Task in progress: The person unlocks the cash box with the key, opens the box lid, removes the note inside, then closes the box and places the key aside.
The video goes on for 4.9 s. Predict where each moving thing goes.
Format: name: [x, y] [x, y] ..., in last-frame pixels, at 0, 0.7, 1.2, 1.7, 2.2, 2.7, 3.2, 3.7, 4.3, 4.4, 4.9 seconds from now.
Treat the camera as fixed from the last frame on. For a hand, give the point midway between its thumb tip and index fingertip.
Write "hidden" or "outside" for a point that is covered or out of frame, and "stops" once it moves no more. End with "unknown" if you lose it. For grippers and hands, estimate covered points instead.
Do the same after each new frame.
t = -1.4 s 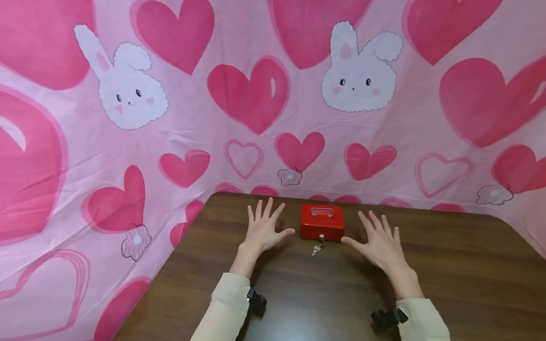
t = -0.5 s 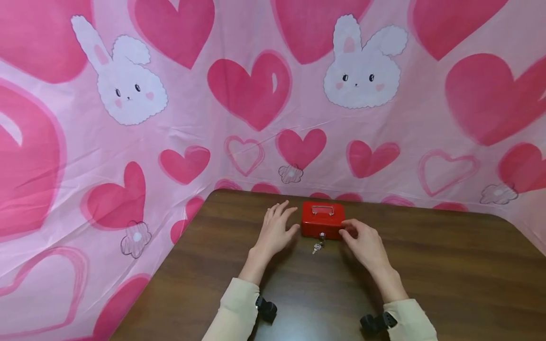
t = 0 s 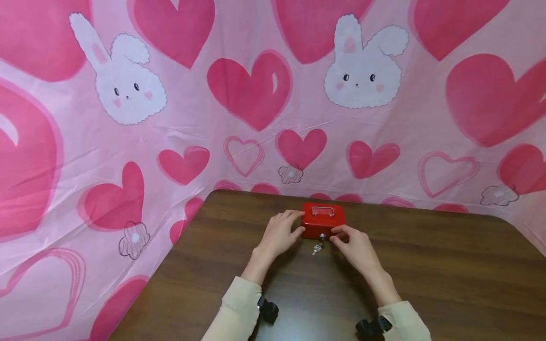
right hand: [334, 237] [326, 242] [325, 243] [326, 244] [327, 243] [329, 239] [340, 224] [347, 225] stops

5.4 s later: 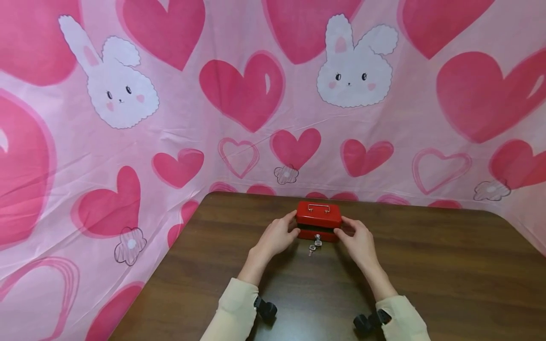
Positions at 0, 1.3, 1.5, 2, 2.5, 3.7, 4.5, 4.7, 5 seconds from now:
left hand: [298, 220] [299, 219] [300, 218] [301, 211] [303, 202] [299, 217] stops
right hand: [341, 223] [340, 221] [340, 220] [340, 211] [341, 204] [342, 216] [335, 226] stops

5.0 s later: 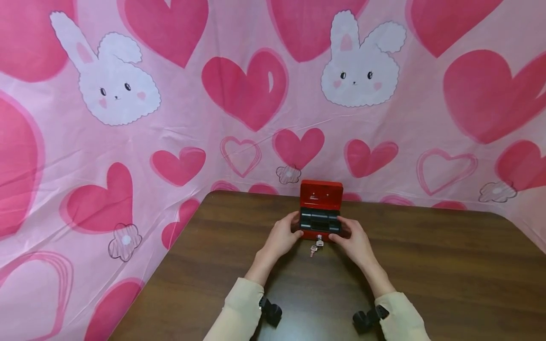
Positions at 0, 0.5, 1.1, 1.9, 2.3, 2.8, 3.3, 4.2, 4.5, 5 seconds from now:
black plastic coin tray: [321, 221] [321, 220] [319, 220] [319, 221] [323, 219] [334, 211] [350, 209] [366, 212] [365, 217] [364, 222]
right hand: [336, 227] [336, 230] [335, 228] [335, 228] [340, 225] [353, 219] [370, 216] [390, 220] [388, 223] [385, 228]

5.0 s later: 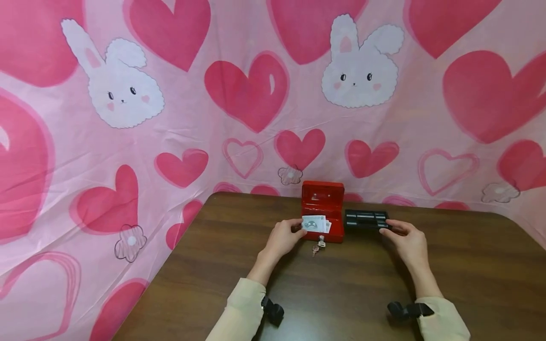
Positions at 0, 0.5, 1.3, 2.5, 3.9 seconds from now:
right hand: [387, 225] [386, 231] [384, 229] [368, 220] [341, 225]

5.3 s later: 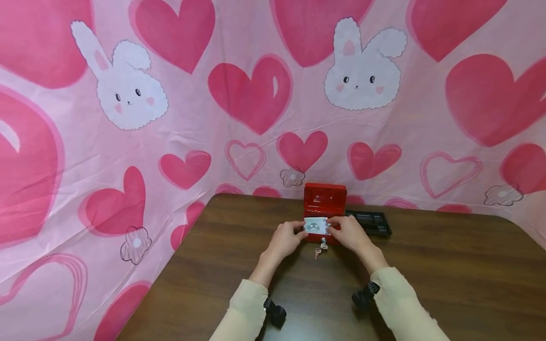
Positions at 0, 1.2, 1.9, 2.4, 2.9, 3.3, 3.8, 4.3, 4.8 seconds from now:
folded blue-green banknote: [317, 225] [323, 219] [338, 218] [347, 221] [358, 226] [363, 231] [364, 239] [363, 245] [363, 247]
right hand: [327, 228] [335, 221] [351, 218] [360, 220] [371, 224] [375, 228] [374, 238] [374, 247] [373, 240]

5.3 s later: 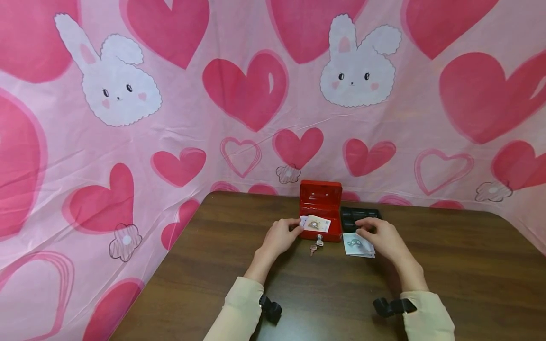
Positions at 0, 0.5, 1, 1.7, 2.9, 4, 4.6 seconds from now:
folded orange-and-white banknote: [317, 224] [317, 224] [317, 224] [317, 224] [314, 222] [322, 215] [336, 214]
right hand: [358, 229] [345, 228] [333, 224] [328, 222] [326, 220] [334, 212] [349, 210]

